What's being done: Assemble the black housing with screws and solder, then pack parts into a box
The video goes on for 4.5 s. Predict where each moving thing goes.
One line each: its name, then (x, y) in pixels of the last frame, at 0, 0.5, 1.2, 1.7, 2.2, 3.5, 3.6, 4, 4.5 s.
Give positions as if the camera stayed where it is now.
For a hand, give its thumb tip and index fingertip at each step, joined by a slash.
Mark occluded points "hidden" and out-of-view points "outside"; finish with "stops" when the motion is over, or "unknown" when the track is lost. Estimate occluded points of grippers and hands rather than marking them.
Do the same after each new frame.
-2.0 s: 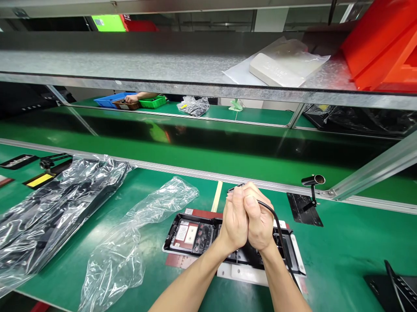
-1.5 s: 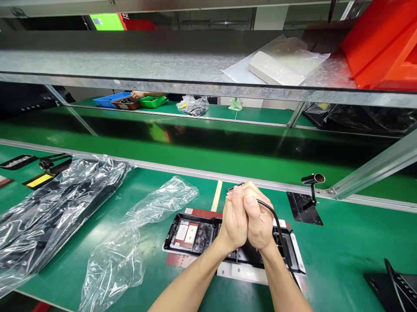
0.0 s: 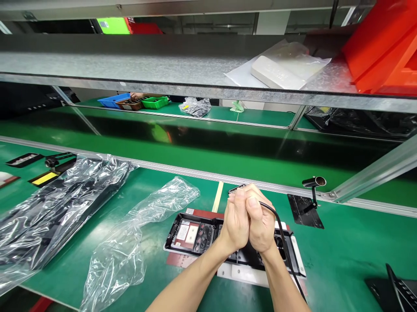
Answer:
yellow-handled soldering iron: (252, 206) (250, 213) (249, 215) (251, 216) (249, 216) (246, 218) stops
left hand: (242, 193)/(265, 201) (243, 193)/(256, 213) (226, 226)/(222, 232) (233, 243)/(224, 238) stops
right hand: (249, 196)/(230, 203) (252, 195)/(234, 195) (263, 196)/(250, 212) (265, 199)/(250, 214) (264, 202)/(249, 216) (261, 205)/(245, 217) stops

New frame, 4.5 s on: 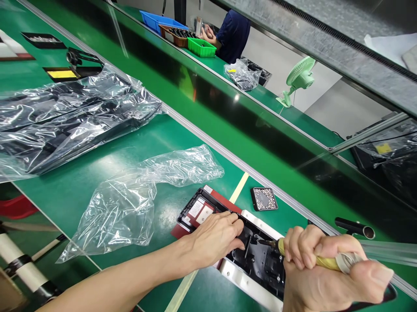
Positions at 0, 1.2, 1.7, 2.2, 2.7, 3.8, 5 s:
right hand: (369, 264)/(324, 260) (368, 264)/(323, 262) (379, 265)/(324, 261) (372, 265)/(325, 262) (374, 265)/(321, 261) (370, 264)/(323, 261) (369, 258)/(324, 259)

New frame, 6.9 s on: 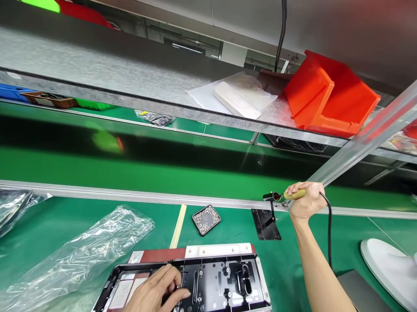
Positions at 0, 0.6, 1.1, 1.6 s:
yellow-handled soldering iron: (296, 194) (284, 198) stops
black plastic housing: (189, 286) (189, 286) (189, 289) (189, 298)
left hand: (186, 284)/(177, 290) (186, 285)/(177, 291) (186, 284)/(177, 292) (96, 271)/(100, 272)
right hand: (312, 184)/(302, 189) (272, 242)/(272, 246) (240, 275)/(240, 266) (251, 282)/(249, 273)

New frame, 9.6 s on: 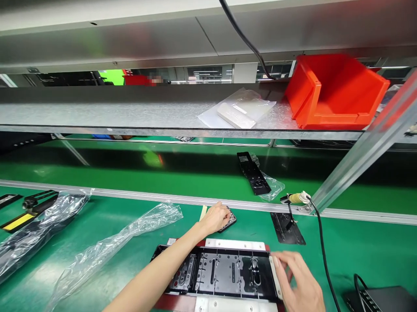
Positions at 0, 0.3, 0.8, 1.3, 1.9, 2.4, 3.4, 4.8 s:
yellow-handled soldering iron: (296, 198) (296, 198) (304, 198) (344, 244) (290, 278) (260, 268) (254, 262) (256, 271)
left hand: (227, 217)/(228, 222) (224, 218)/(226, 221) (236, 267)/(239, 273) (243, 285)/(244, 288) (232, 289)/(241, 284) (215, 284)/(223, 277) (217, 232)/(220, 230) (225, 244)/(228, 243)

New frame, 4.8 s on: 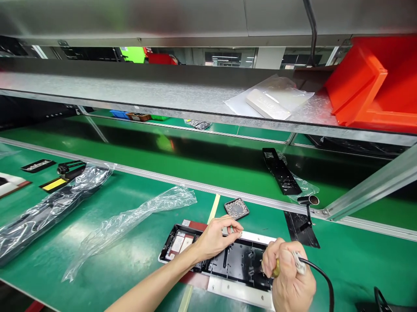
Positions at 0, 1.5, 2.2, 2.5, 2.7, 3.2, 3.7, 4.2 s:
left hand: (241, 234)/(243, 233) (249, 252)/(255, 253) (234, 207)/(235, 209) (237, 211)/(237, 217) (236, 211)/(236, 217) (225, 240)/(228, 242) (230, 264)/(233, 267) (223, 271)/(232, 266)

